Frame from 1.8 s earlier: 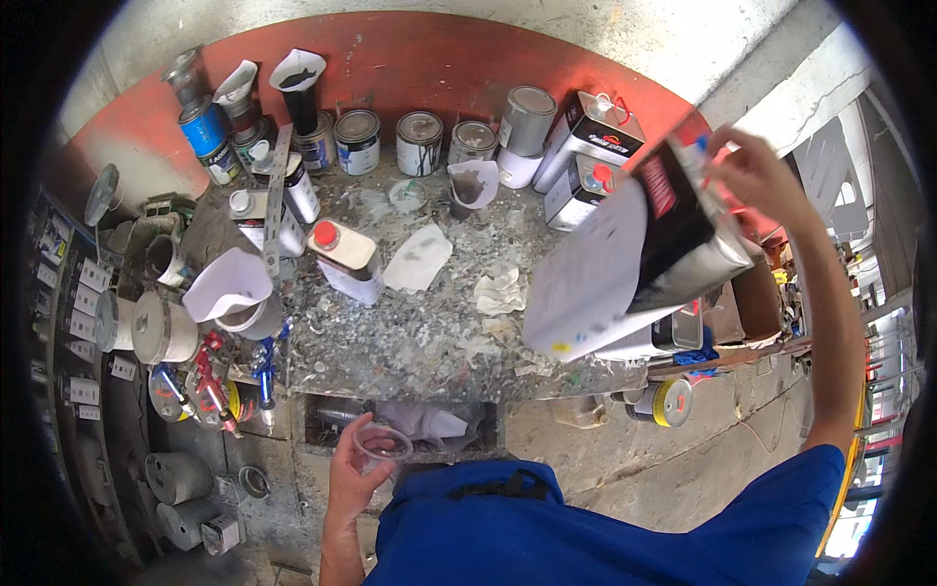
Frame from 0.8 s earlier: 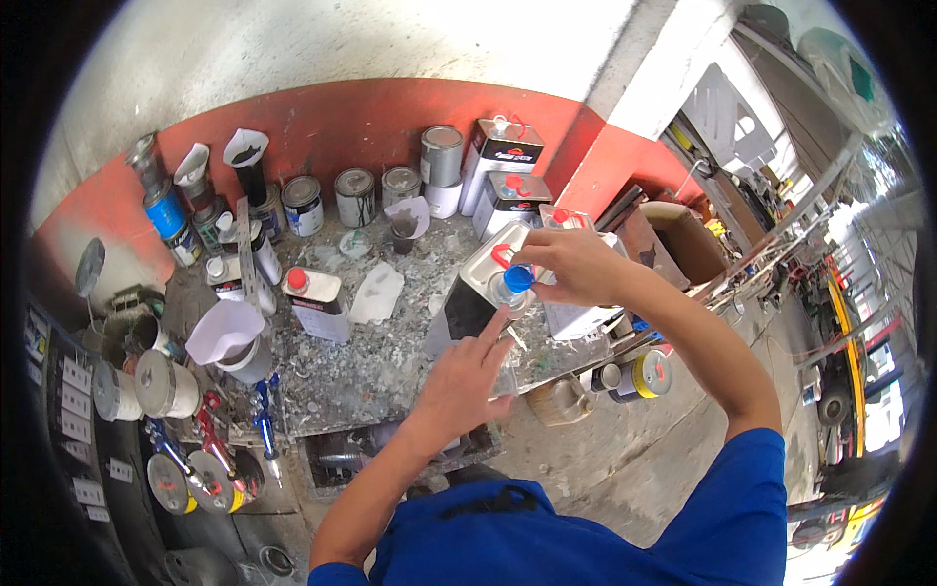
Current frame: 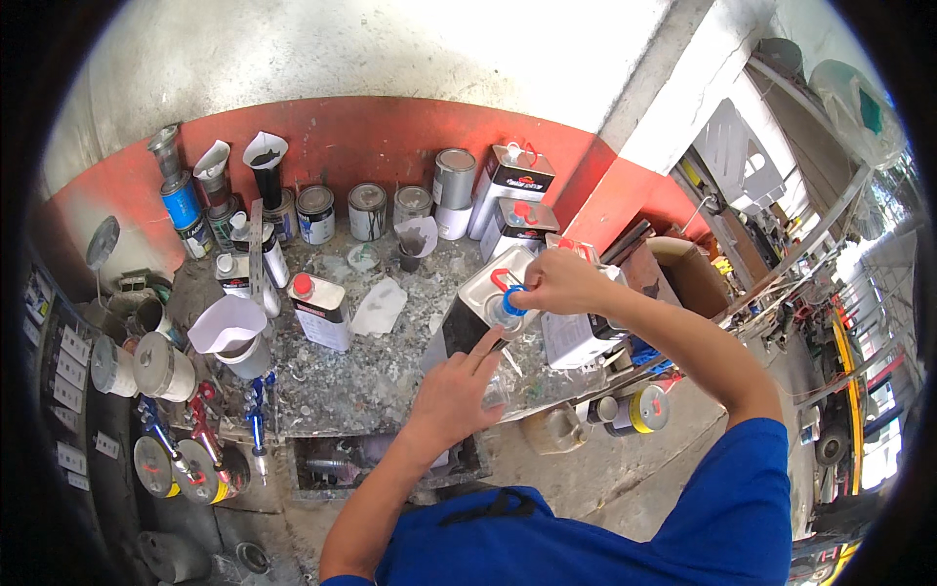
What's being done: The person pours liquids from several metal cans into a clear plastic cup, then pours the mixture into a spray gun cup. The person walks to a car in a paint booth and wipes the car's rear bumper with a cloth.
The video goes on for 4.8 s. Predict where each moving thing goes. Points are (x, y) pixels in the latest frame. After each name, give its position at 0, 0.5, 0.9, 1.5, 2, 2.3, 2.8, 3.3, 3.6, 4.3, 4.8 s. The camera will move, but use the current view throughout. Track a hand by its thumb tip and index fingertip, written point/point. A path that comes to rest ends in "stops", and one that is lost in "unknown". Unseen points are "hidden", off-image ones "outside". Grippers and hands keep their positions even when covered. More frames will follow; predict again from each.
large black and white metal can with red handle: (473, 315) (473, 315) (473, 315) (473, 315) (473, 315) (471, 333) (434, 369) (416, 368) (425, 352) (442, 344) (439, 339)
blue screw cap: (515, 300) (512, 303) (550, 236) (622, 284) stops
clear plastic cup: (495, 393) (494, 401) (498, 395) (452, 446) (426, 479) (421, 492) (366, 481) (357, 445) (364, 423) (366, 421) (365, 415)
left hand: (497, 408)/(494, 360) (500, 410)/(495, 365) (506, 416)/(498, 365) (468, 464)/(431, 411) (444, 485)/(393, 445) (444, 490)/(379, 457) (398, 486)/(331, 472) (383, 456)/(330, 435) (386, 439)/(337, 412) (386, 439)/(341, 409) (388, 429)/(343, 401)
right hand: (528, 305)/(537, 296) (527, 301)/(535, 281) (560, 246)/(557, 232) (623, 287)/(627, 276) (531, 327)/(527, 290) (512, 365)/(489, 301) (488, 380)/(453, 305) (497, 360)/(438, 298) (503, 346)/(438, 293) (506, 339)/(420, 311) (502, 339)/(422, 307)

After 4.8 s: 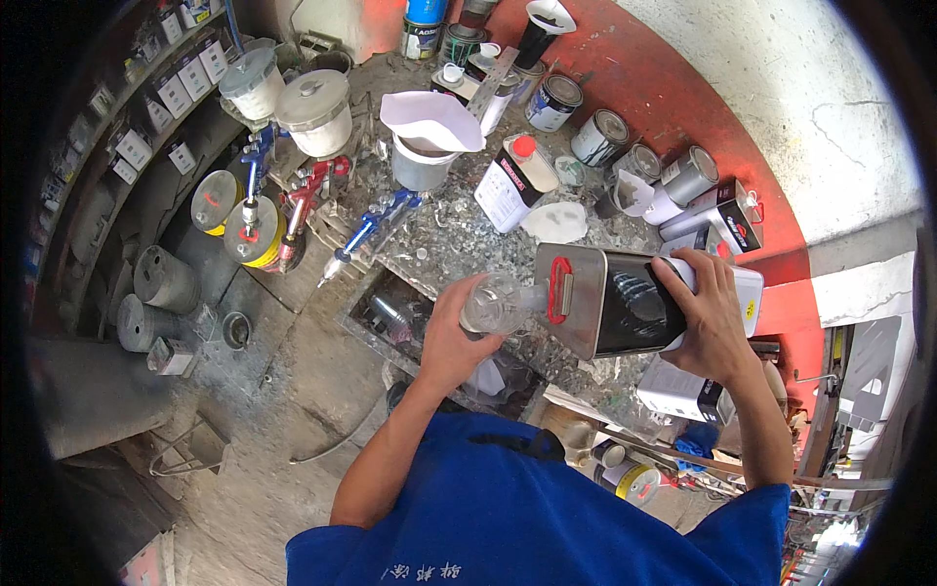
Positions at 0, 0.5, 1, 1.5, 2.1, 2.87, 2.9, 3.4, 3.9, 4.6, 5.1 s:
large black and white metal can with red handle: (644, 302) (654, 307) (664, 310) (666, 311) (632, 300) (638, 284) (641, 284) (641, 284) (642, 285) (645, 303) (647, 323)
clear plastic cup: (493, 305) (499, 301) (503, 304) (500, 304) (500, 299) (354, 82) (359, 82) (374, 99) (370, 96) (374, 90) (374, 86)
left hand: (502, 334)/(484, 277) (503, 333)/(488, 275) (508, 334)/(495, 275) (508, 333)/(493, 278) (511, 332)/(490, 270) (377, 109)/(351, 62) (374, 106)/(349, 61) (384, 123)/(361, 73) (381, 119)/(357, 70) (379, 116)/(360, 66) (389, 105)/(367, 66)
right hand: (668, 344)/(651, 262) (670, 348)/(661, 267) (678, 352)/(669, 272) (676, 352)/(668, 271) (658, 363)/(694, 271) (613, 339)/(672, 297) (613, 340)/(672, 297) (613, 344)/(673, 300) (612, 346)/(674, 302) (613, 357)/(638, 324) (623, 376)/(646, 354)

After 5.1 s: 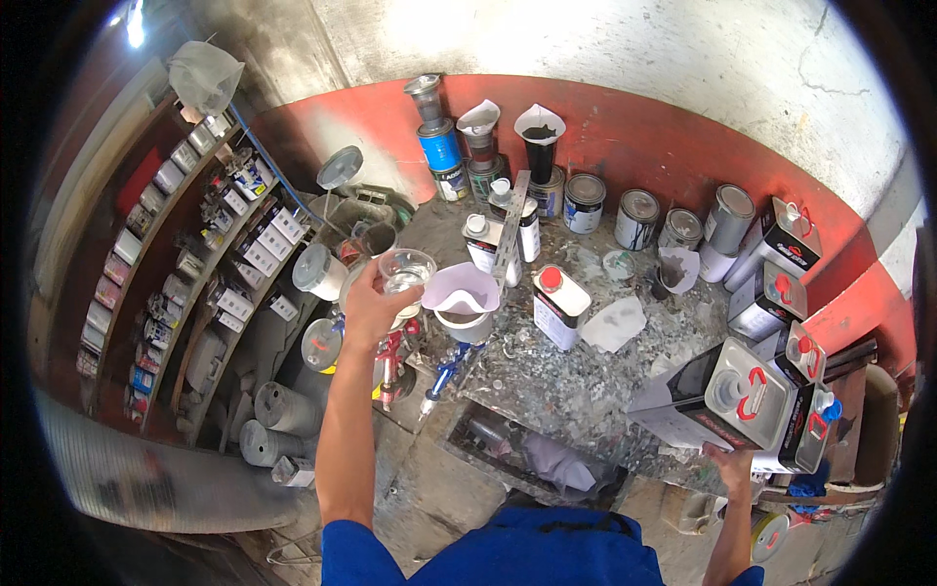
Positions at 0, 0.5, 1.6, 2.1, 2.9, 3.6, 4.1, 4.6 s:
blue screw cap: (832, 410) (832, 410) (832, 410) (832, 410) (832, 410) (832, 410) (827, 407) (789, 381)
clear plastic cup: (406, 274) (409, 267) (426, 292) (429, 288) (430, 255) (385, 257) (567, 431) (593, 441)
left hand: (420, 290)/(397, 255) (420, 288)/(400, 249) (427, 313)/(417, 266) (422, 306)/(435, 260) (439, 291)/(468, 271) (371, 279)/(371, 258) (578, 459)/(565, 404) (601, 467)/(587, 411)
right hand: (704, 450)/(727, 421) (580, 439)/(583, 434) (470, 341)/(467, 332) (471, 346)/(465, 331) (515, 382)/(513, 351) (792, 435)/(799, 418) (825, 408)/(835, 393) (796, 394)/(792, 366)

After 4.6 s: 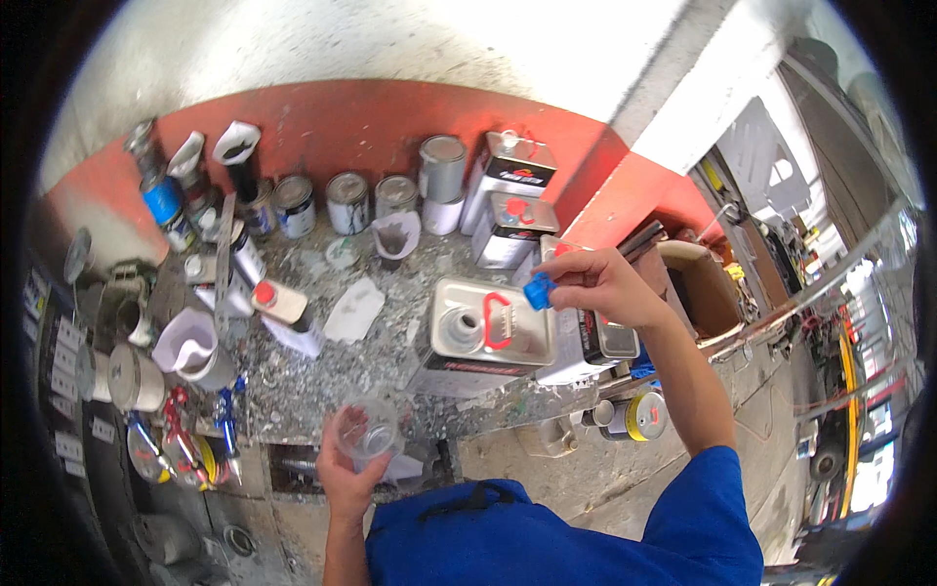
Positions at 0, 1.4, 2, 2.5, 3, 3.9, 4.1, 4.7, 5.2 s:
large black and white metal can with red handle: (480, 337) (480, 337) (480, 337) (478, 340) (552, 256) (584, 170) (571, 187) (588, 167) (549, 171)
blue screw cap: (539, 290) (491, 313) (490, 311) (476, 323) (607, 141) (604, 108) (585, 133) (575, 133) (563, 134)
clear plastic cup: (366, 432) (334, 438) (332, 435) (316, 437) (296, 429) (294, 428) (287, 440) (322, 429) (341, 423)
left hand: (388, 453)/(347, 406) (350, 463)/(323, 412) (349, 461)/(318, 410) (334, 458)/(305, 413) (315, 441)/(290, 407) (315, 440)/(287, 416) (310, 448)/(278, 423) (343, 442)/(297, 409) (359, 444)/(324, 405)
right hand: (553, 300)/(535, 275) (506, 310)/(496, 292) (483, 317)/(498, 292) (503, 329)/(500, 318) (677, 166)/(650, 170) (625, 104)/(612, 117) (604, 129)/(592, 136) (596, 111)/(587, 112) (297, 313)/(305, 265)

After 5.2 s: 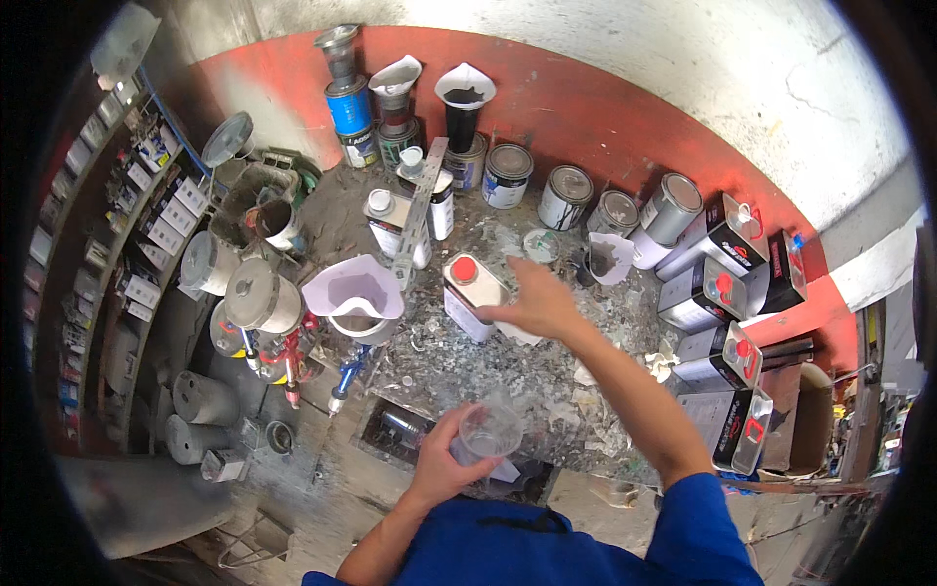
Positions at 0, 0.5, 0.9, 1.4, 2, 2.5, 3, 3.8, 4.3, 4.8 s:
clear plastic cup: (488, 432) (489, 422) (488, 418) (477, 433) (448, 462) (421, 464) (384, 455) (448, 390) (445, 382) (444, 384)
small metal can with red cap: (474, 296) (482, 341) (496, 352) stops
yellow-green can opener tool: hidden hidden hidden hidden hidden (479, 451) (470, 434) (519, 421) (493, 388) (499, 395)
stack of white paper strainers: (493, 466) (493, 466) (493, 466) (493, 466) (472, 455) (420, 437) (443, 448) stops
left hand: (496, 459)/(478, 407) (482, 447)/(496, 400) (480, 442)/(496, 397) (461, 446)/(491, 409) (437, 480)/(462, 440) (408, 480)/(436, 443) (376, 475)/(398, 436) (441, 411)/(458, 366) (436, 399)/(457, 364) (437, 399)/(455, 368)
right hand: (487, 304)/(512, 257) (501, 368)/(507, 319) (545, 362)/(552, 340) (518, 486)/(529, 483) (479, 456)/(478, 457) (423, 444)/(426, 432) (463, 447)/(466, 443) (517, 425)/(510, 423) (490, 388)/(483, 390) (497, 387)/(491, 395)

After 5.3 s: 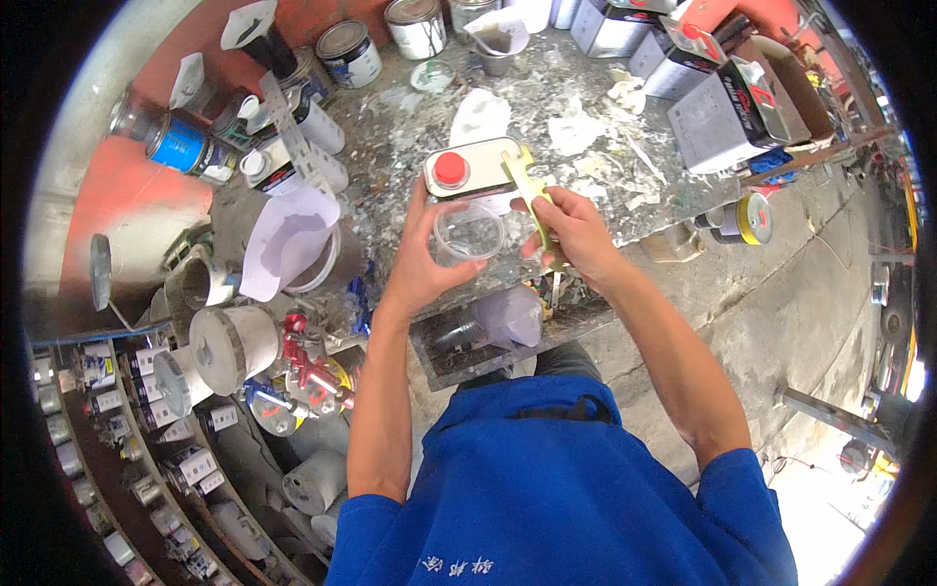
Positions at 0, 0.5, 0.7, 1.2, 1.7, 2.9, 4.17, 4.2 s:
clear plastic cup: (467, 236) (544, 275) (527, 265) (509, 224) (507, 226) (511, 227) (530, 237) (528, 239)
small metal can with red cap: (473, 173) (523, 174) (542, 168) stops
yellow-green can opener tool: (530, 201) (568, 171) (606, 184) (601, 235) (591, 228) hidden (571, 203) (571, 206)
left hand: (480, 265)/(466, 208) (551, 308)/(544, 247) (528, 295)/(529, 237) (503, 245)/(515, 201) (502, 244)/(510, 200) (511, 250)/(510, 207) (520, 251)/(522, 201) (519, 252)/(522, 201)
right hand: (534, 198)/(520, 203) (563, 162)/(552, 169) (607, 177)/(593, 182) (598, 223)/(586, 236) (588, 221)/(580, 235) (579, 293)/(587, 294) (564, 220)/(558, 229) (567, 221)/(561, 230)

